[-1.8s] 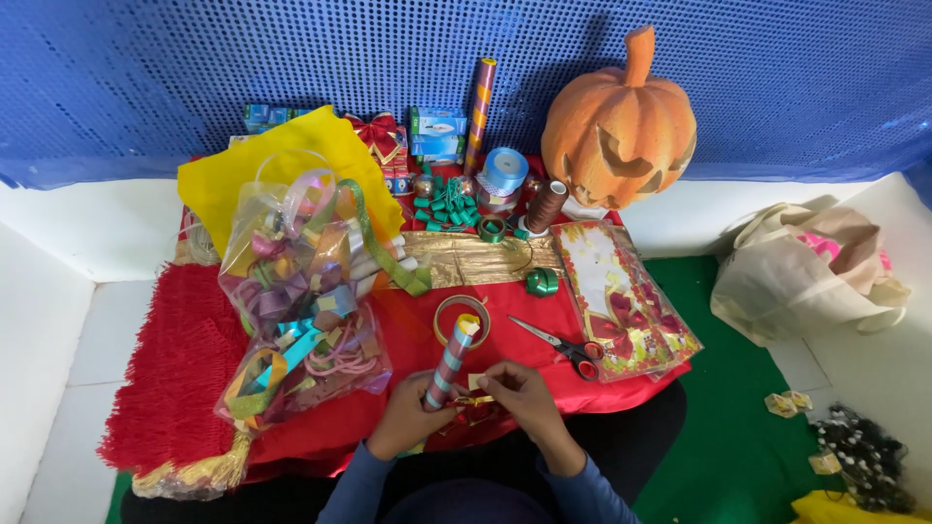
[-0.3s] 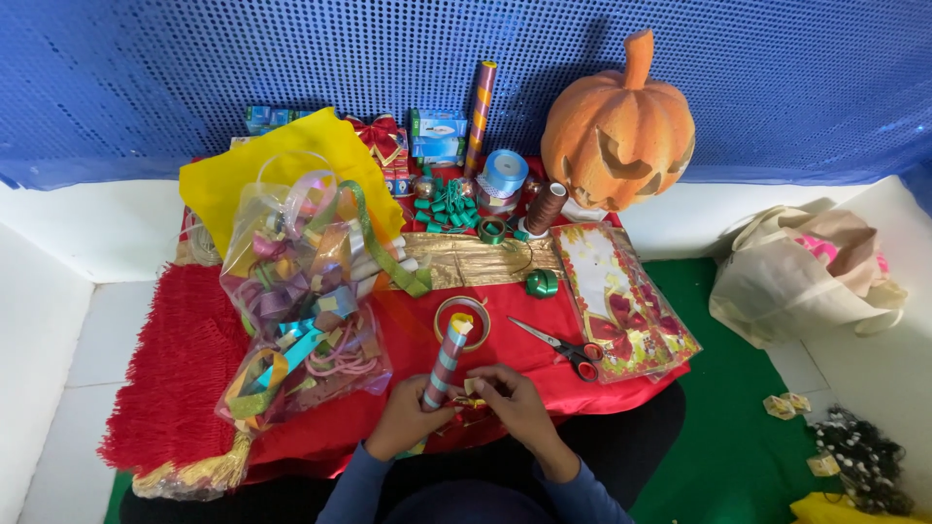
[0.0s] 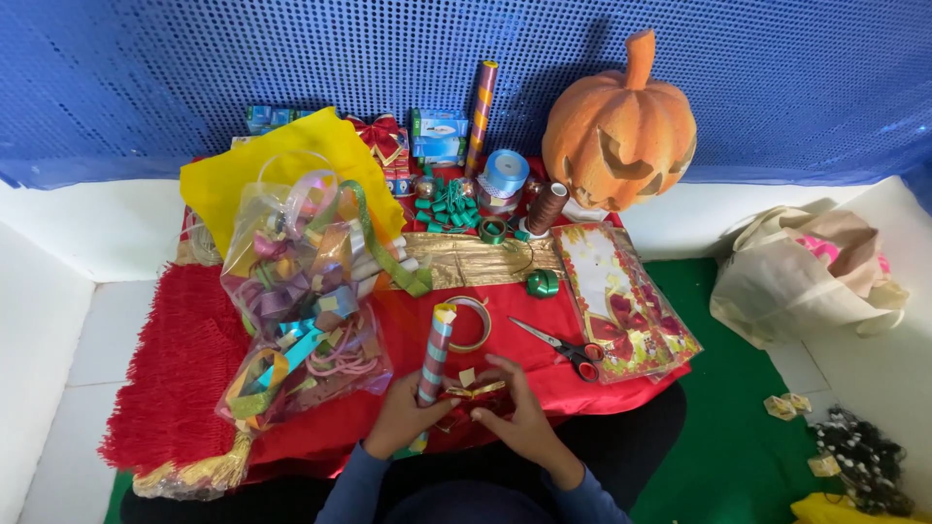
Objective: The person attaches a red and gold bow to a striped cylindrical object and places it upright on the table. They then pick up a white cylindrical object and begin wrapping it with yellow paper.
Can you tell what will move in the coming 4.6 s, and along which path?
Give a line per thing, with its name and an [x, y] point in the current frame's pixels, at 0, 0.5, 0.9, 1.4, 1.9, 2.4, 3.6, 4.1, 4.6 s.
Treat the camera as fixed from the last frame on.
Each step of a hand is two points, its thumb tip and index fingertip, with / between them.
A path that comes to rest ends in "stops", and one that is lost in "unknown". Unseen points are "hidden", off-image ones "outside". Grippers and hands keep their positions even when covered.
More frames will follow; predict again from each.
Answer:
silver and red striped cylinder: [433, 371] [431, 371] [442, 374] [468, 383] [473, 392] [475, 398] [463, 372] stops
red and gold bow: [475, 394] [492, 383] [512, 381] [499, 395] [494, 401] [491, 402] [466, 372] [473, 376] [483, 381]
left hand: [458, 400]/[455, 386] [452, 392]/[451, 387] [437, 381]/[454, 372] [468, 407]/[465, 395] [475, 412]/[484, 398] [477, 417]/[479, 416] [459, 393]/[463, 364] [453, 349]/[481, 330] [472, 366]/[484, 342]
right hand: [472, 411]/[488, 357] [502, 389]/[509, 371] [509, 389]/[521, 375] [511, 398]/[522, 386] [510, 402]/[517, 394] [505, 402]/[511, 396] [482, 369]/[486, 363] [485, 372]/[486, 368] [488, 379]/[490, 374]

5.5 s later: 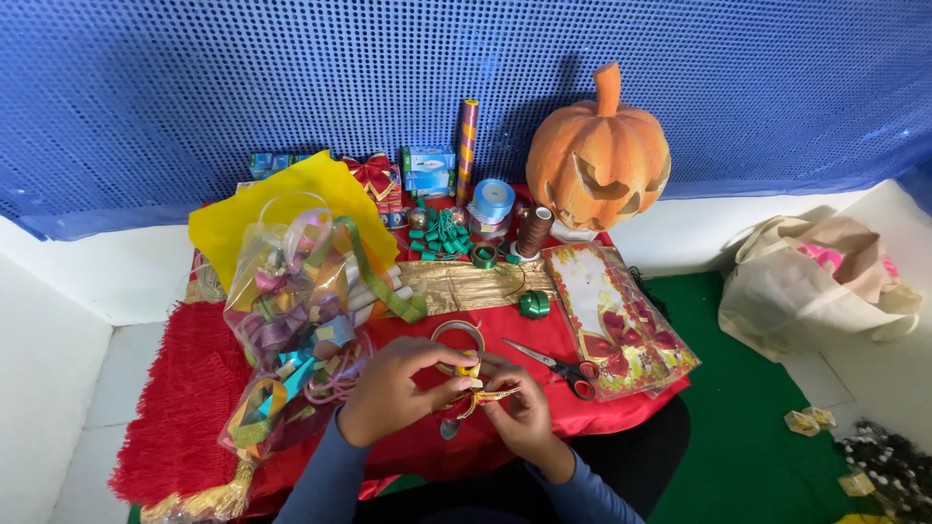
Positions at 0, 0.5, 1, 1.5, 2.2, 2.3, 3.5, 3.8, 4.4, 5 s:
right hand: [482, 394]/[488, 391] [512, 380]/[505, 366] [481, 383]/[488, 379] [477, 385]/[489, 377] [480, 381]/[489, 363] [480, 381]/[486, 357] [475, 378]/[469, 359] [476, 371]/[472, 351] [474, 404]/[474, 349] [473, 411]/[477, 395]

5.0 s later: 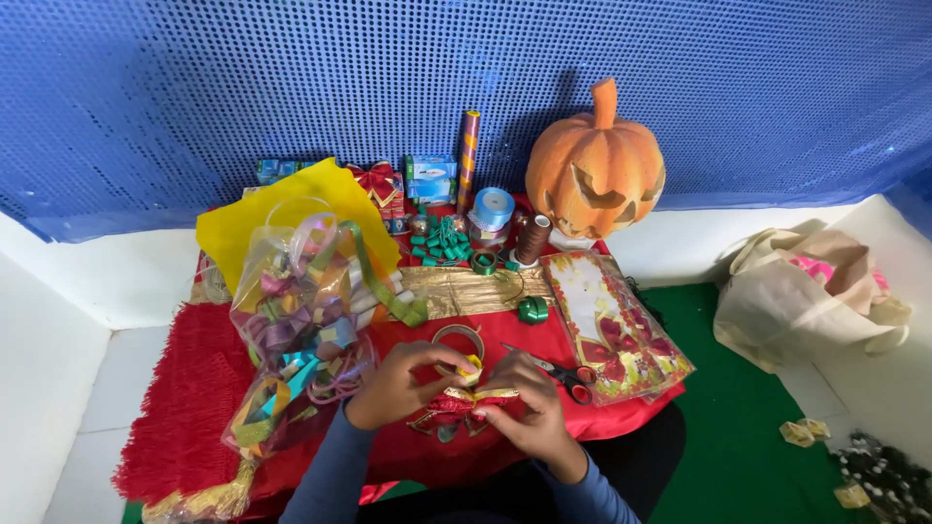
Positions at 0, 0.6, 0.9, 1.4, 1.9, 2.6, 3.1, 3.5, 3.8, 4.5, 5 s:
silver and red striped cylinder: [457, 402] [455, 407] [455, 409] [455, 407] [447, 392] [449, 378] [448, 352] [440, 213] [440, 158] [445, 162] [454, 165]
red and gold bow: [469, 403] [467, 400] [468, 403] [467, 394] [445, 358] [447, 322] [452, 286] [452, 144] [455, 92] [441, 123] [455, 129]
left hand: [464, 381]/[474, 368] [468, 393]/[478, 369] [468, 397]/[478, 370] [471, 394]/[473, 368] [444, 354]/[457, 334] [438, 342]/[435, 324] [422, 327]/[432, 306] [388, 321]/[398, 304] [389, 330]/[399, 319] [385, 335]/[392, 326] [385, 336]/[391, 328]
right hand: [474, 410]/[477, 395] [474, 399]/[486, 385] [477, 401]/[487, 377] [486, 404]/[488, 364] [468, 386]/[470, 354] [449, 385]/[454, 360] [450, 356]/[454, 337] [436, 216]/[439, 203] [443, 157]/[446, 148] [436, 163]/[446, 165] [450, 163]/[462, 175]

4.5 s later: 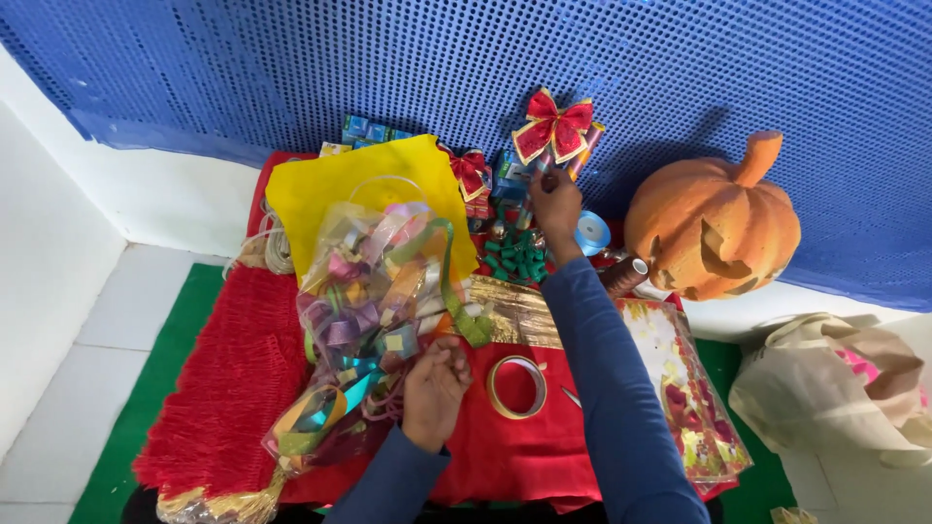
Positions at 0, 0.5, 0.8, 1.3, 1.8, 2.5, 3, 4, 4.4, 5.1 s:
red and gold bow: [553, 128] [562, 136] [558, 136] [566, 138] [564, 139] [575, 142] stops
clear bag of ribbons: [368, 329] [368, 329] [368, 329] [368, 329] [368, 329] [368, 329] [368, 329] [368, 329] [364, 328] [343, 336]
left hand: [446, 352]/[455, 345] [445, 354]/[453, 347] [444, 354]/[452, 347] [447, 353]/[453, 346] [446, 351]/[454, 344] [443, 346]/[452, 336] [489, 354]/[497, 352] [494, 370]/[501, 363] [493, 369]/[491, 335] [481, 368]/[465, 334]
right hand: [535, 170]/[541, 174] [545, 172]/[551, 186] [541, 179]/[551, 186] [539, 175]/[545, 185] [535, 177]/[537, 197] [543, 257]/[544, 245] [580, 424]/[552, 402] [578, 414]/[557, 399] stops

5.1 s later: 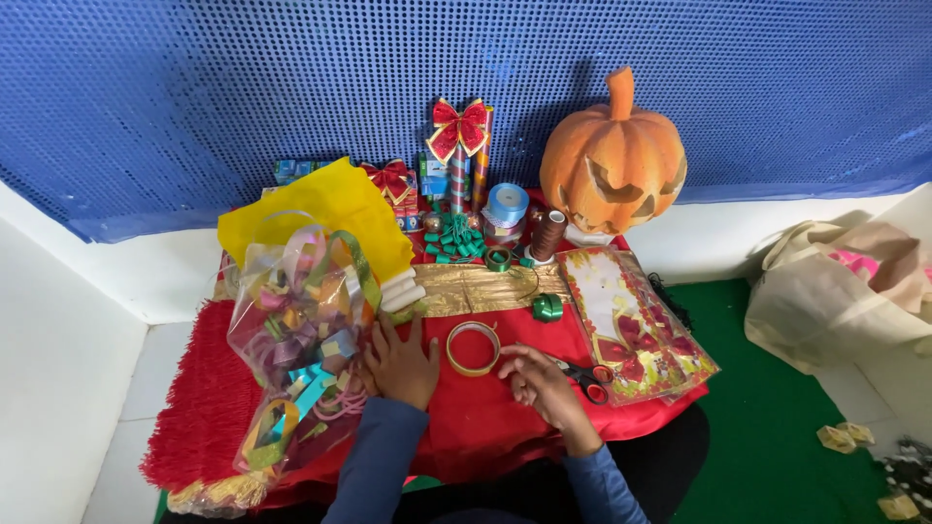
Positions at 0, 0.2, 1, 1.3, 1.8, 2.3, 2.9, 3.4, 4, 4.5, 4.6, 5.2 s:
roll of tape: [472, 348] [472, 348] [497, 330] [558, 297] [566, 297] [562, 306] stops
clear bag of ribbons: [300, 338] [300, 337] [299, 342] [295, 346] [295, 348] stops
white cylinder: [403, 298] [403, 298] [403, 298] [403, 298] [403, 298] [403, 298] [409, 309] [481, 291] [459, 327] [467, 326] [494, 353] [545, 473]
yellow paper sheet: [316, 227] [316, 227] [316, 227] [316, 227] [316, 227] [316, 227] [316, 227] [316, 227] [321, 232] [354, 228] [405, 222] [477, 312]
left hand: [433, 341]/[415, 316] [434, 341]/[418, 313] [434, 343]/[400, 312] [429, 349]/[391, 312] [431, 349]/[389, 311] [430, 349]/[391, 318] [424, 347]/[383, 317] [426, 350]/[380, 317] [428, 349]/[382, 315] [427, 348]/[382, 317] [426, 350]/[382, 317] [434, 337]/[387, 308]
right hand: [518, 360]/[503, 346] [483, 390]/[475, 358] [503, 362]/[501, 354] [539, 328]/[545, 312] [535, 327]/[563, 294] [461, 303]/[457, 293] [443, 306]/[429, 291] [558, 269]/[569, 261] [402, 249]/[412, 264] [437, 233]/[441, 249] [500, 254]/[485, 243] [545, 394]/[537, 363]

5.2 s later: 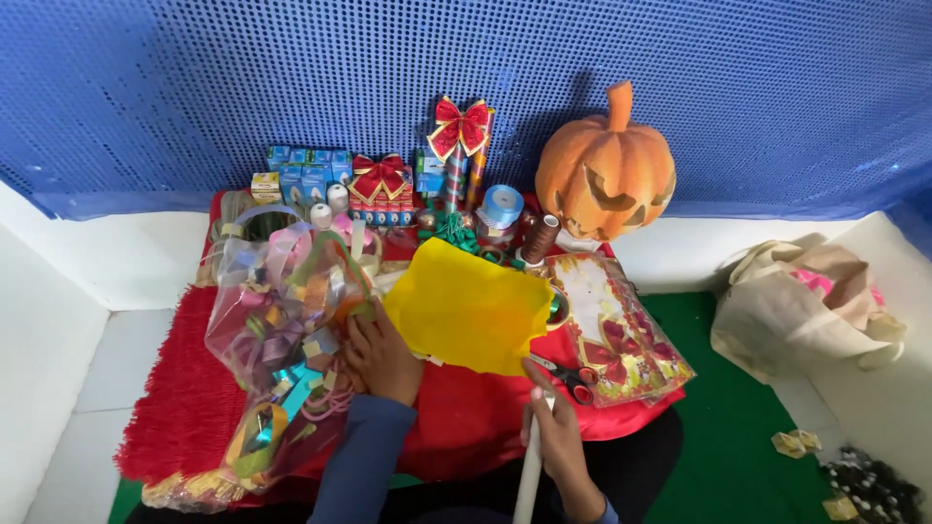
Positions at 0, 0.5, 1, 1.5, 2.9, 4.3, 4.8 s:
clear bag of ribbons: [285, 341] [282, 333] [294, 324] stops
white cylinder: [532, 466] [573, 455] [584, 445] [587, 445] [596, 416] [467, 392] [461, 391]
yellow paper sheet: [467, 307] [482, 313] [483, 328] [486, 331] [483, 335] [467, 354] [468, 356]
cream ribbon strip: hidden [461, 362] [430, 397] [381, 373] [395, 270] stops
left hand: [422, 330]/[377, 299] [419, 352]/[423, 333] [423, 407]/[428, 391] [361, 381]/[353, 361] [456, 429]/[464, 392] [428, 479]/[430, 433] [426, 476]/[433, 424]
right hand: [534, 388]/[526, 359] [566, 374]/[564, 356] [576, 369]/[571, 358] [578, 370]/[576, 359] [561, 379]/[556, 354] [414, 412]/[399, 372] [564, 383]/[554, 357]

